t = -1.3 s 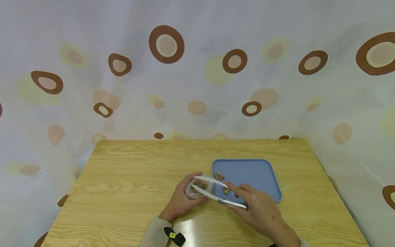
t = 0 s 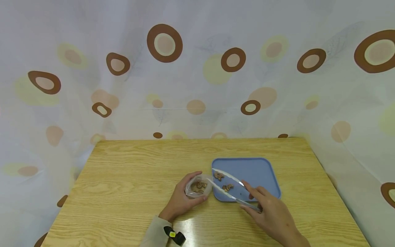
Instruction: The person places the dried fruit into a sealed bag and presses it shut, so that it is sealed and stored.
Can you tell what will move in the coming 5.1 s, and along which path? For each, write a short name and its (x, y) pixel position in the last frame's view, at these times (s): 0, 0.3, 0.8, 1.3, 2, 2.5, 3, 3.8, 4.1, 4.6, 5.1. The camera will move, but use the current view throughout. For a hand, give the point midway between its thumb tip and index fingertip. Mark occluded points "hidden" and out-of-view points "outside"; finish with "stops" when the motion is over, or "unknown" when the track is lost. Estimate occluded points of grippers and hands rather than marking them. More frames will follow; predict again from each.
metal tongs with white tips: (236, 190) (239, 191) (244, 193) (246, 194) (247, 196) (248, 196) (250, 197) (252, 198) (254, 197) (260, 200) (260, 197)
brown dried fruit piece: (230, 187) (230, 187) (230, 187) (230, 187) (230, 187) (230, 187) (233, 185) (238, 189) (241, 190) (243, 191) (242, 187)
right hand: (243, 191) (247, 192) (252, 195) (255, 196) (255, 198) (256, 198) (258, 200) (259, 199) (261, 200) (266, 202) (266, 199)

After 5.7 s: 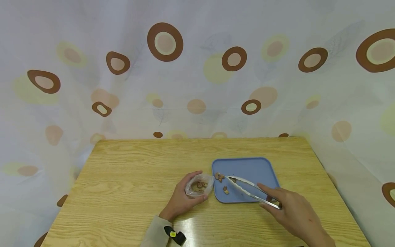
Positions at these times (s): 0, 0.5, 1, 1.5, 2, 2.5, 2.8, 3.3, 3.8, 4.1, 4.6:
metal tongs with white tips: (253, 191) (241, 189) (229, 189) (221, 190) (218, 191) (222, 188) (224, 188) (233, 186) (237, 186) (239, 186) (239, 189)
brown dried fruit piece: (234, 180) (221, 179) (209, 180) (202, 182) (202, 184) hidden hidden hidden hidden hidden hidden
right hand: (260, 192) (248, 190) (237, 189) (230, 191) (228, 191) (231, 189) (232, 188) (241, 186) (244, 187) (247, 187) (247, 189)

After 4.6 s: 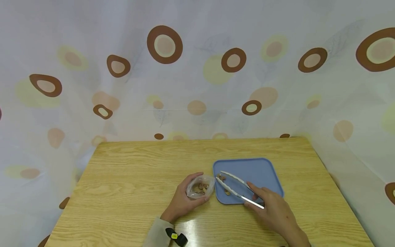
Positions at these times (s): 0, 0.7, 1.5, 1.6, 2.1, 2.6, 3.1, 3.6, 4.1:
metal tongs with white tips: (241, 190) (241, 190) (243, 190) (243, 190) (244, 187) (244, 185) (238, 187) (231, 192) (226, 195)
brown dried fruit piece: (223, 178) (223, 178) (223, 178) (223, 178) (223, 172) (220, 168) (211, 171) (205, 177) (203, 183)
right hand: (248, 190) (249, 191) (250, 192) (250, 191) (251, 187) (250, 184) (244, 187) (238, 191) (236, 194)

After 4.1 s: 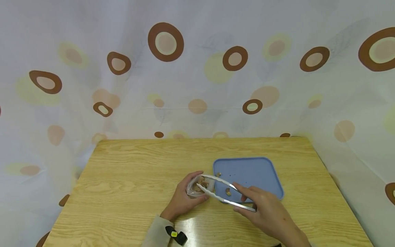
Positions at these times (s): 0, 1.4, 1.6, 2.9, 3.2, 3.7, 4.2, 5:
metal tongs with white tips: (226, 193) (240, 192) (241, 194) (247, 202) (247, 203) (247, 203) (249, 195) (239, 191)
brown dried fruit piece: (228, 192) (228, 192) (228, 192) (228, 192) (230, 192) (231, 192) (232, 183) (222, 178)
right hand: (236, 192) (247, 191) (249, 194) (254, 203) (253, 205) (253, 204) (256, 196) (247, 191)

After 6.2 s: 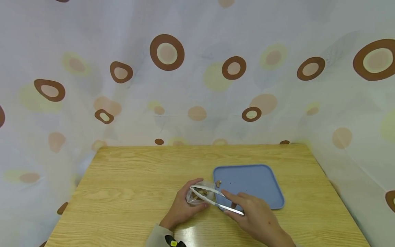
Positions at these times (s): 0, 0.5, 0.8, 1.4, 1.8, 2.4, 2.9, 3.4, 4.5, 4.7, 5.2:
metal tongs with white tips: (217, 200) (218, 198) (224, 194) (234, 191) (237, 191) (238, 193) (238, 196) (238, 197) (242, 194) (242, 193) (237, 196)
brown dried fruit piece: (218, 183) (218, 183) (218, 183) (218, 183) (218, 183) (218, 183) (218, 183) (218, 183) (220, 177) (219, 176) (212, 177)
right hand: (226, 198) (227, 197) (232, 193) (242, 190) (244, 190) (246, 193) (246, 196) (245, 198) (250, 195) (250, 194) (245, 196)

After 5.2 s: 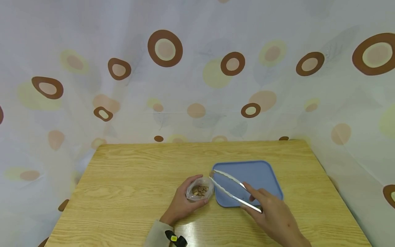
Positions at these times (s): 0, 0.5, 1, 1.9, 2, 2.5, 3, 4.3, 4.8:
metal tongs with white tips: (237, 191) (227, 198) (222, 200) (229, 194) (234, 192) (247, 193) (265, 193) (302, 190) (302, 190)
brown dried fruit piece: (212, 174) (201, 181) (197, 185) hidden hidden hidden hidden hidden hidden
right hand: (244, 191) (235, 198) (231, 199) (238, 194) (241, 193) (254, 193) (272, 194) (305, 191) (308, 193)

